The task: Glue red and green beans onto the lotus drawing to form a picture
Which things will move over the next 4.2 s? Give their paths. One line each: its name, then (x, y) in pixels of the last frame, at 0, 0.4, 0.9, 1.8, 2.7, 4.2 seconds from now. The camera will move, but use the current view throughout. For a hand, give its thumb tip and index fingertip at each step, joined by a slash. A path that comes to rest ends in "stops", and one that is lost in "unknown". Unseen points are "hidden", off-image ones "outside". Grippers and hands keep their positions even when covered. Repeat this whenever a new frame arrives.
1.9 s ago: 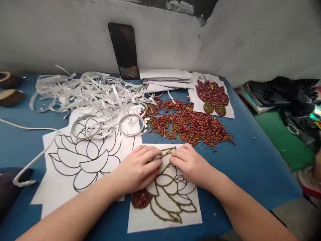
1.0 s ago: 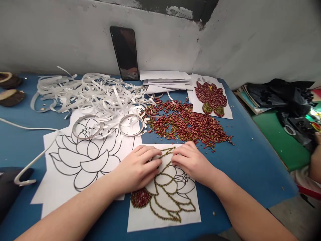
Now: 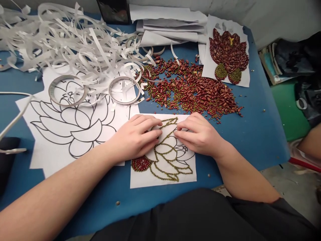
small green mung bean: hidden hidden hidden (186, 110) (181, 108) (176, 130)
right hand: (176, 134)/(178, 139) (176, 132)/(175, 137) (175, 132)/(174, 137) (189, 110)/(185, 111) (185, 107)/(182, 108) (178, 130)/(176, 134)

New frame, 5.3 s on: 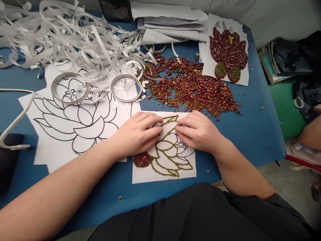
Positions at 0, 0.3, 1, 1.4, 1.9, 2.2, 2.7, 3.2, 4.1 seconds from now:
small green mung bean: hidden hidden hidden hidden (181, 105) (181, 110) (176, 125) (176, 126) hidden
right hand: (177, 130)/(177, 134) (178, 130)/(180, 135) (180, 128)/(181, 133) (191, 107)/(187, 109) (182, 103)/(180, 106) (184, 110)/(181, 113) (180, 122)/(177, 128) (179, 126)/(177, 130) (180, 109)/(176, 112)

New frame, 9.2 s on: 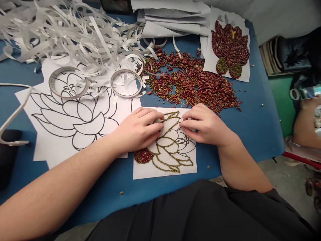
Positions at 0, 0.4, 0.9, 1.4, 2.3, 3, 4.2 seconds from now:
small green mung bean: hidden hidden hidden hidden (170, 106) (181, 119) (181, 120)
right hand: (184, 125)/(182, 129) (185, 124)/(181, 126) (183, 122)/(178, 126) (206, 109)/(205, 101) (177, 107)/(171, 108) (183, 116)/(182, 121) (186, 119)/(183, 122)

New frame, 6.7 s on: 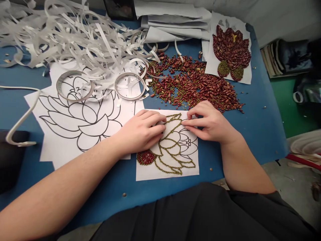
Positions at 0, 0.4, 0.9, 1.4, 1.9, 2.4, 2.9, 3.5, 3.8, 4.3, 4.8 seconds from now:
pile of loose red and green beans: (195, 86) (195, 86) (195, 86) (195, 86) (195, 86) (195, 86) (196, 88) (196, 88) (190, 86) (189, 87) (186, 85)
left hand: (161, 132)/(164, 131) (162, 132)/(164, 131) (162, 132)/(164, 130) (162, 132)/(164, 130) (162, 132)/(164, 131) (162, 133)/(166, 131) (162, 129)/(165, 126) (155, 119)/(151, 123) (156, 122)/(152, 125) (162, 132)/(160, 134) (158, 132)/(160, 135)
right hand: (186, 125)/(183, 127) (185, 126)/(182, 127) (182, 129)/(180, 130) (183, 127)/(181, 129) (181, 131)/(178, 130) (201, 100)/(195, 91) (191, 95)/(195, 76) (251, 82)/(243, 79) (226, 95)/(228, 86) (212, 97)/(222, 81) (210, 95)/(210, 81)

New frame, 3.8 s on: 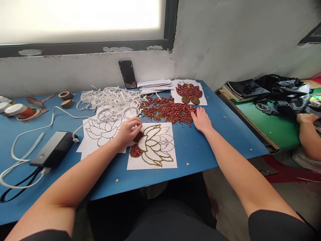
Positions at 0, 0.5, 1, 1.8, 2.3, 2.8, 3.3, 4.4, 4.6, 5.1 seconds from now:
pile of loose red and green beans: (168, 111) (166, 111) (162, 109) (161, 110) (164, 112) stops
left hand: (141, 125)/(141, 129) (145, 131)/(145, 134) stops
right hand: (191, 113)/(196, 109) (182, 115)/(188, 106) (178, 113)/(179, 107) (170, 106)/(172, 109) (177, 97)/(181, 103) (187, 101)/(190, 107) (196, 110)/(197, 113) (173, 112)/(175, 109) (174, 111)/(175, 111) (185, 98)/(186, 106)

